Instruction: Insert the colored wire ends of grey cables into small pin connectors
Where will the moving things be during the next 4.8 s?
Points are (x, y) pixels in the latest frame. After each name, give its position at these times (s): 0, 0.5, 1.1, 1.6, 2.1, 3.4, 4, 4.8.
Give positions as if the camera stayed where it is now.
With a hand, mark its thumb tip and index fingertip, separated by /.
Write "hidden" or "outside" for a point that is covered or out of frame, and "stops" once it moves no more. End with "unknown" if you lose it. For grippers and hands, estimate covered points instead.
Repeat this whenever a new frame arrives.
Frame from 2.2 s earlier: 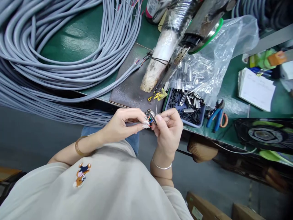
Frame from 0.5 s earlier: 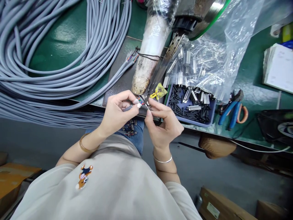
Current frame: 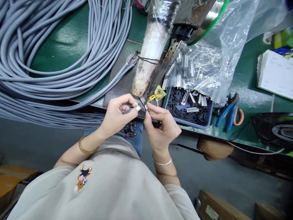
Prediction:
grey cable with colored wire ends: (129, 110) (129, 110) (132, 122) (128, 126) (127, 130) (132, 123) (131, 124) (129, 122)
small metal pin connector: (145, 105) (145, 104) (153, 117) (153, 124) (144, 130) (148, 127) (147, 127) (146, 118)
thin metal pick: (157, 100) (156, 99) (166, 105) (164, 111) (163, 120) (161, 106) (159, 106) hidden
left hand: (141, 109)/(135, 110) (141, 109)/(135, 110) (141, 124)/(139, 116) (138, 130)/(140, 125) (136, 132)/(141, 132) (143, 129)/(140, 126) (142, 129)/(139, 128) (140, 124)/(135, 123)
right hand: (146, 114)/(147, 119) (145, 113)/(146, 117) (153, 120)/(155, 125) (151, 126)/(153, 132) (140, 132)/(139, 128) (154, 118)/(152, 122) (149, 119)/(150, 126) (151, 124)/(149, 115)

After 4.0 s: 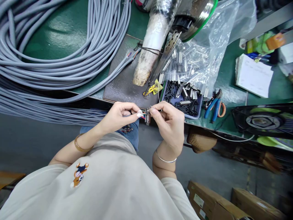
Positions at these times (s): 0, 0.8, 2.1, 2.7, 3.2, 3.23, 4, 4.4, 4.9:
grey cable with colored wire ends: (132, 114) (131, 111) (128, 105) (130, 99) (129, 99) (129, 99) (129, 99) (130, 99) (132, 98)
small metal pin connector: (148, 116) (147, 107) (142, 97) (145, 94) stops
thin metal pick: (159, 96) hidden hidden hidden hidden hidden hidden hidden (157, 88)
left hand: (144, 118)/(140, 117) (142, 112)/(137, 113) (139, 103)/(138, 106) (137, 98)/(138, 102) (138, 97)/(139, 101) stops
right hand: (150, 108)/(150, 115) (151, 113)/(149, 105) (148, 108)/(149, 109) (149, 104)/(151, 106) (148, 102)/(149, 103) (148, 102)/(149, 103) (147, 101)/(148, 104) (145, 100)/(147, 101) (149, 100)/(149, 102)

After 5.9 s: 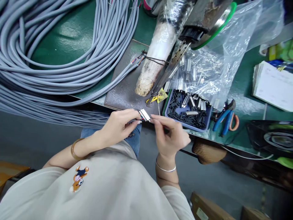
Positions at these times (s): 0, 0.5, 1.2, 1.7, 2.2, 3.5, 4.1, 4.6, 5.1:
grey cable with colored wire ends: (131, 121) (125, 137) hidden hidden hidden hidden hidden hidden hidden
small metal pin connector: (145, 115) (137, 137) hidden hidden hidden hidden hidden hidden hidden
grey cable with colored wire ends: (128, 68) (128, 68) (133, 147) (123, 118) (131, 121) (131, 121) (134, 124) (130, 120) (130, 120)
thin metal pick: (159, 107) (206, 132) (185, 125) (169, 110) (160, 105) (156, 105) (163, 107) (159, 108) (156, 105)
left hand: (138, 121)/(140, 124) (130, 140)/(132, 141) (132, 149)/(133, 147) (132, 121)/(126, 118) (145, 124)/(139, 122) (140, 123)/(141, 122) (140, 124)/(144, 125) (139, 120)/(140, 120) (143, 123)/(138, 121)
right hand: (155, 120)/(154, 121) (224, 180)/(205, 157) (213, 161)/(194, 142) (162, 122)/(158, 121) (146, 118)/(144, 120) (145, 118)/(145, 120) (148, 120)/(149, 123) (145, 123)/(145, 124) (145, 118)/(143, 120)

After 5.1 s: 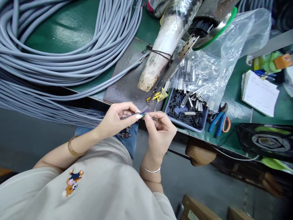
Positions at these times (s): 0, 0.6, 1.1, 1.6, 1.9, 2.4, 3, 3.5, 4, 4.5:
right hand: (146, 115)/(144, 118) (147, 116)/(146, 119) (147, 116)/(146, 118) (147, 117)/(147, 119) (147, 116)/(146, 119) (147, 116)/(146, 119) (144, 118)/(144, 122) (146, 119)/(145, 123) (148, 119)/(145, 124) (142, 117)/(140, 118)

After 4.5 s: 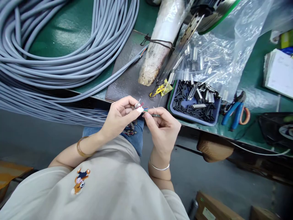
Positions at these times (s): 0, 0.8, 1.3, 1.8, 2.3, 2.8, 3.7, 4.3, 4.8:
grey cable with colored wire ends: (131, 111) (127, 109) (105, 119) (119, 112) (126, 110) (129, 112) (132, 116) (136, 144) (125, 111)
thin metal pick: (162, 95) (166, 102) (166, 103) (166, 104) (162, 98) (162, 97) (163, 96) hidden hidden
left hand: (148, 111)/(139, 111) (138, 110)/(129, 109) (104, 120)/(107, 116) (128, 111)/(120, 111) (139, 108)/(131, 109) (145, 113)/(135, 112) (145, 118)/(139, 116) (150, 148)/(148, 159) (136, 110)/(129, 110)
right hand: (145, 113)/(143, 115) (161, 119)/(154, 119) unknown

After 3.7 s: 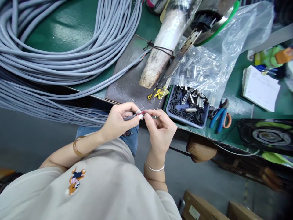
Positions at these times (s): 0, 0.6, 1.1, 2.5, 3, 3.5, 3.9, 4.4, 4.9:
grey cable with colored wire ends: (131, 117) (137, 143) (125, 111) (113, 122) (127, 111) (132, 111) (135, 107) (135, 104) (135, 102)
small metal pin connector: hidden hidden hidden hidden (212, 104) (171, 111) (151, 105) (153, 102) (154, 101)
left hand: (144, 119)/(139, 117) (150, 146)/(148, 157) (136, 111)/(129, 111) (114, 124)/(112, 125) (139, 114)/(129, 113) (146, 114)/(139, 113) (149, 108)/(142, 109) (148, 106)/(141, 106) (147, 104)/(142, 103)
right hand: (145, 114)/(142, 114) (186, 124)/(187, 122) (186, 95)/(185, 98) unknown

